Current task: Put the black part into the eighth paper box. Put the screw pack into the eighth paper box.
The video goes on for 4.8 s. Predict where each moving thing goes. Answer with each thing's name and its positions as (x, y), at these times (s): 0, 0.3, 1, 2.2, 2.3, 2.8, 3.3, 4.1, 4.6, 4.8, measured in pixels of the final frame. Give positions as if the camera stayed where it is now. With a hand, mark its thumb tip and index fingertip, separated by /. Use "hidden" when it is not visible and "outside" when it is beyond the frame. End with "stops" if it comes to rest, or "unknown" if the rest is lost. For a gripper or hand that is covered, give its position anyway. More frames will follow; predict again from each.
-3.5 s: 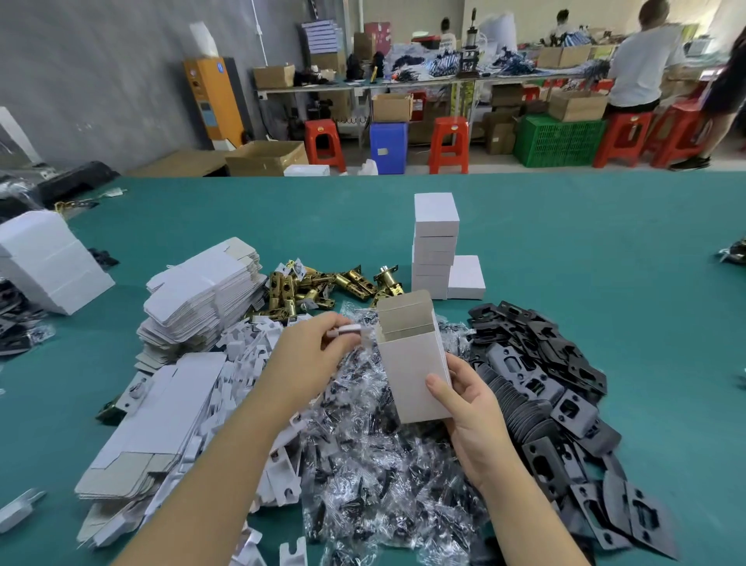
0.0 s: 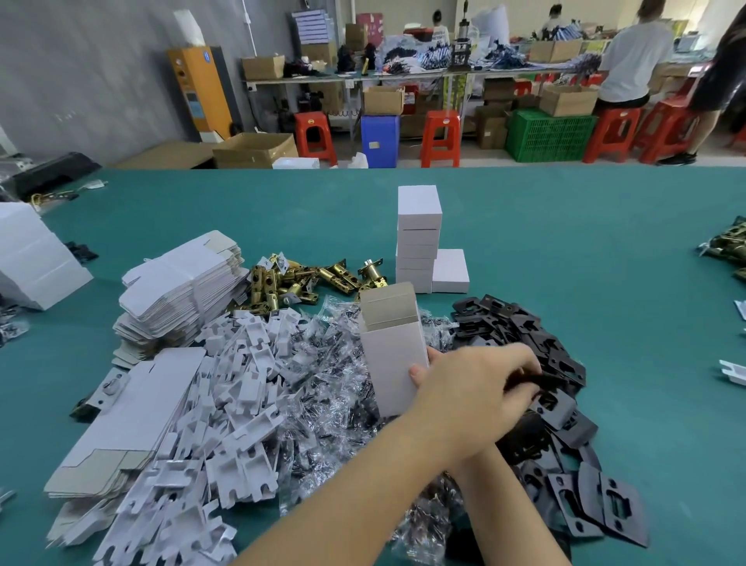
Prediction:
black metal strike plate: (539, 380) (414, 285) (404, 314) hidden hidden hidden hidden hidden hidden hidden
clear bag of screws: hidden hidden hidden hidden hidden hidden hidden (341, 274) (406, 318) (408, 319)
white paper box: hidden (399, 365) (400, 364) (412, 352) (407, 357) (407, 365) (409, 364) (401, 369) stops
left hand: (533, 383)/(541, 379) (393, 284)/(411, 280) (392, 304)/(402, 304) (396, 350)/(399, 298) (389, 355)/(399, 313) (368, 336)/(377, 332) (341, 339)/(346, 327) (325, 276)/(336, 260) (397, 286)/(417, 291) (402, 285)/(424, 293)

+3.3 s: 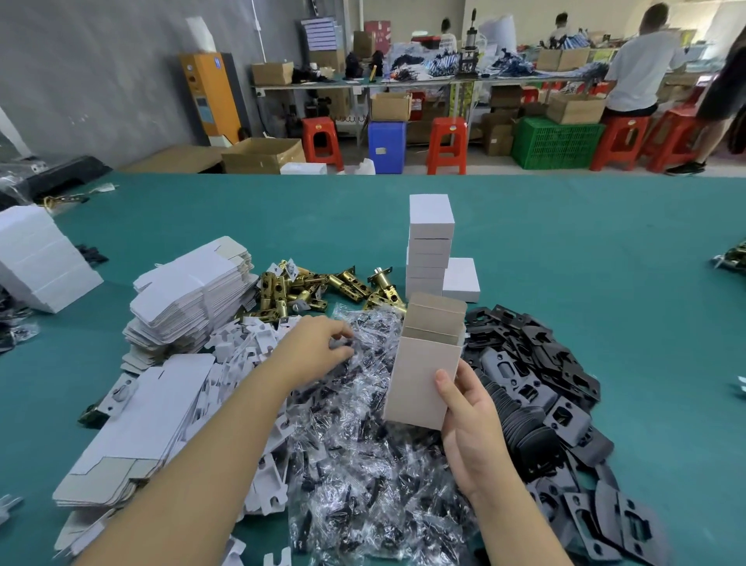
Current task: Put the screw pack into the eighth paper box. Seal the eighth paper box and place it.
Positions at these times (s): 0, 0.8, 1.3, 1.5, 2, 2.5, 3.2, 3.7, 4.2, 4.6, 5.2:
clear bag of screws: hidden (355, 284) (420, 330) (423, 331) hidden hidden hidden hidden hidden hidden hidden
white paper box: (422, 376) (414, 381) (412, 384) (412, 383) (412, 385) (402, 387) (411, 392) (408, 395) (407, 400) stops
left hand: (350, 348)/(356, 336) (338, 286)/(350, 270) (412, 298)/(432, 303) (417, 297)/(439, 305) (426, 323)/(440, 333) (377, 330)/(390, 314) (386, 340)/(397, 322) (391, 346)/(412, 331) (410, 367)/(410, 367) (400, 372)/(407, 338) (407, 378)/(417, 342)
right hand: (434, 374)/(432, 352) (424, 377)/(424, 354) (419, 380)/(420, 355) (416, 379)/(420, 354) (418, 378)/(419, 352) (411, 390)/(433, 340) (423, 394)/(429, 353) (424, 384)/(424, 352) (427, 387)/(423, 351) (428, 393)/(424, 341) (432, 379)/(431, 350)

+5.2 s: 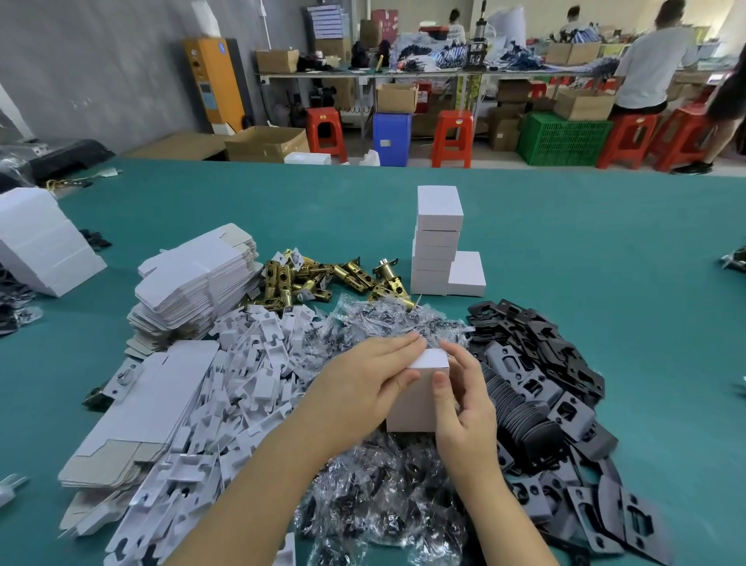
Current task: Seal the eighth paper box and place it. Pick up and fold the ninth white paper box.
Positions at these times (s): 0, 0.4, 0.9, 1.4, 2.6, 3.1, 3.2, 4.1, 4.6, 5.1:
white paper box: (416, 392) (415, 394) (415, 394) (417, 394) (422, 380) (462, 336) (481, 318) (475, 263) (473, 263) (468, 262)
left hand: (414, 369)/(425, 333) (414, 357)/(426, 333) (412, 363)/(434, 340) (416, 373)/(436, 338) (411, 394)/(409, 360) (401, 354)/(424, 312) (390, 345)/(408, 318) (398, 366)/(414, 351) stops
right hand: (440, 371)/(439, 341) (446, 373)/(438, 342) (440, 376)/(436, 337) (443, 374)/(435, 336) (467, 363)/(447, 341) (474, 332)/(466, 330) (494, 309)/(496, 302) (480, 252)/(486, 259) (480, 255)/(484, 260) (405, 304)/(396, 297)

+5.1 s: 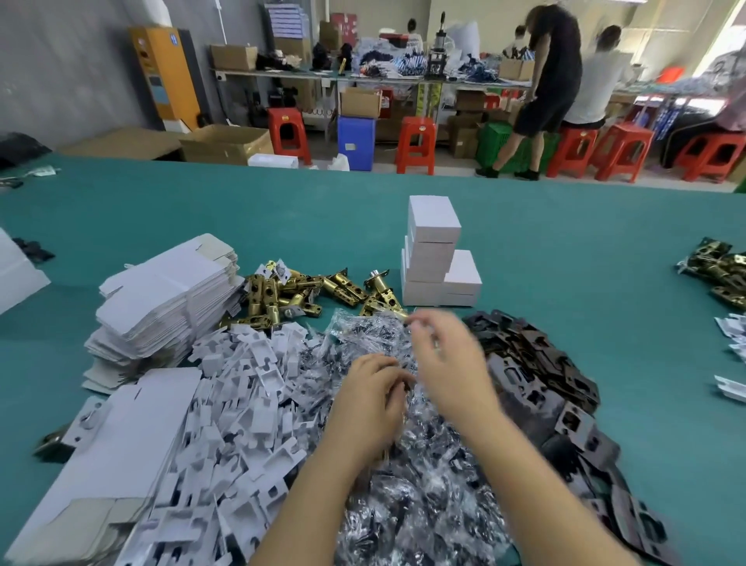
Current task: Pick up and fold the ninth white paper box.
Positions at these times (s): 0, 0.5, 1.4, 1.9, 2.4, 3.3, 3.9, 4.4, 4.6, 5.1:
white paper box: (117, 455) (117, 455) (117, 455) (91, 455) (90, 456) (99, 450) (355, 377) (448, 415) (445, 414) (453, 423)
left hand: (404, 382)/(416, 369) (384, 330)/(399, 324) (197, 362)/(210, 362) (177, 405)/(171, 395) (173, 404)/(169, 395) (173, 403)/(188, 385) (342, 313)/(345, 294) (412, 360)/(403, 319) (442, 366)/(437, 328) (460, 394)/(439, 341)
right hand: (415, 322)/(403, 314) (402, 416)/(400, 388) (400, 417)/(397, 388) (400, 420)/(397, 390) (402, 419)/(398, 390) (401, 420)/(399, 389) (409, 403)/(392, 398) (484, 369)/(429, 368) (482, 375)/(429, 370) (481, 389)/(423, 392)

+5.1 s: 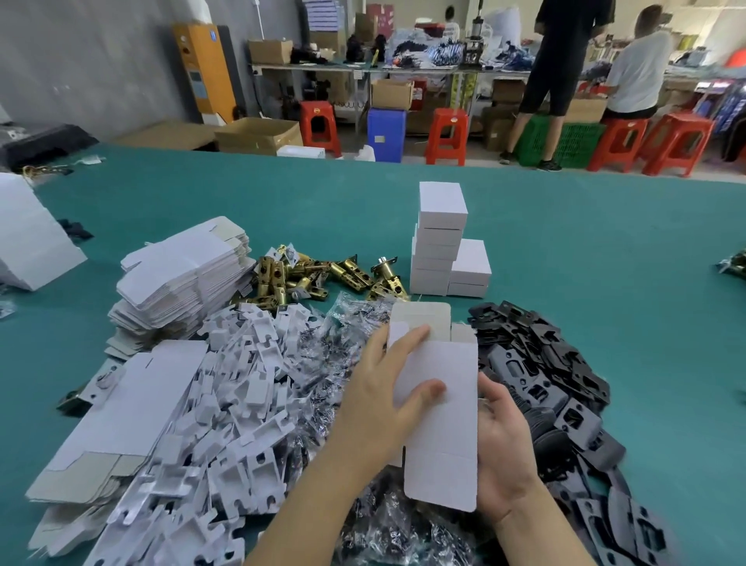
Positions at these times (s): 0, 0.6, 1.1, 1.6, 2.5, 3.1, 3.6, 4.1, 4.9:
white paper box: (439, 407) hidden hidden (426, 414) (413, 410) (412, 422) (409, 419) (414, 426) (415, 436)

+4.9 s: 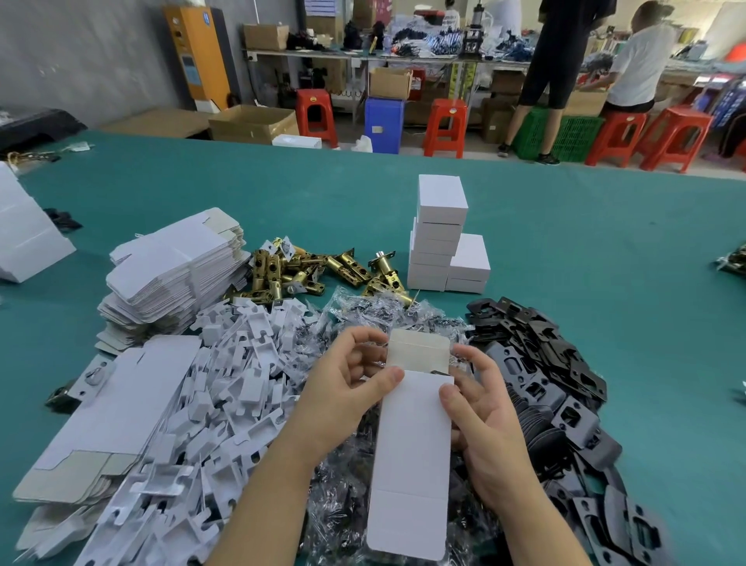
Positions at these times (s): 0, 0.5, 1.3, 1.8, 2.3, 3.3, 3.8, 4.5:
white paper box: (414, 438) (416, 445) (406, 458) (409, 443) (410, 436) (403, 440) (406, 440) (410, 438)
left hand: (405, 371)/(391, 344) (401, 373)/(393, 366) (406, 362)/(391, 381) (402, 371)/(410, 359) (388, 352)/(398, 345) (381, 362)/(401, 345) (389, 373)/(404, 343) (395, 378)/(410, 344)
right hand: (438, 385)/(446, 353) (441, 391)/(430, 376) (423, 397)/(418, 381) (427, 388)/(426, 364) (418, 407)/(400, 372) (410, 412)/(397, 375) (413, 411)/(398, 377) (417, 410)/(403, 382)

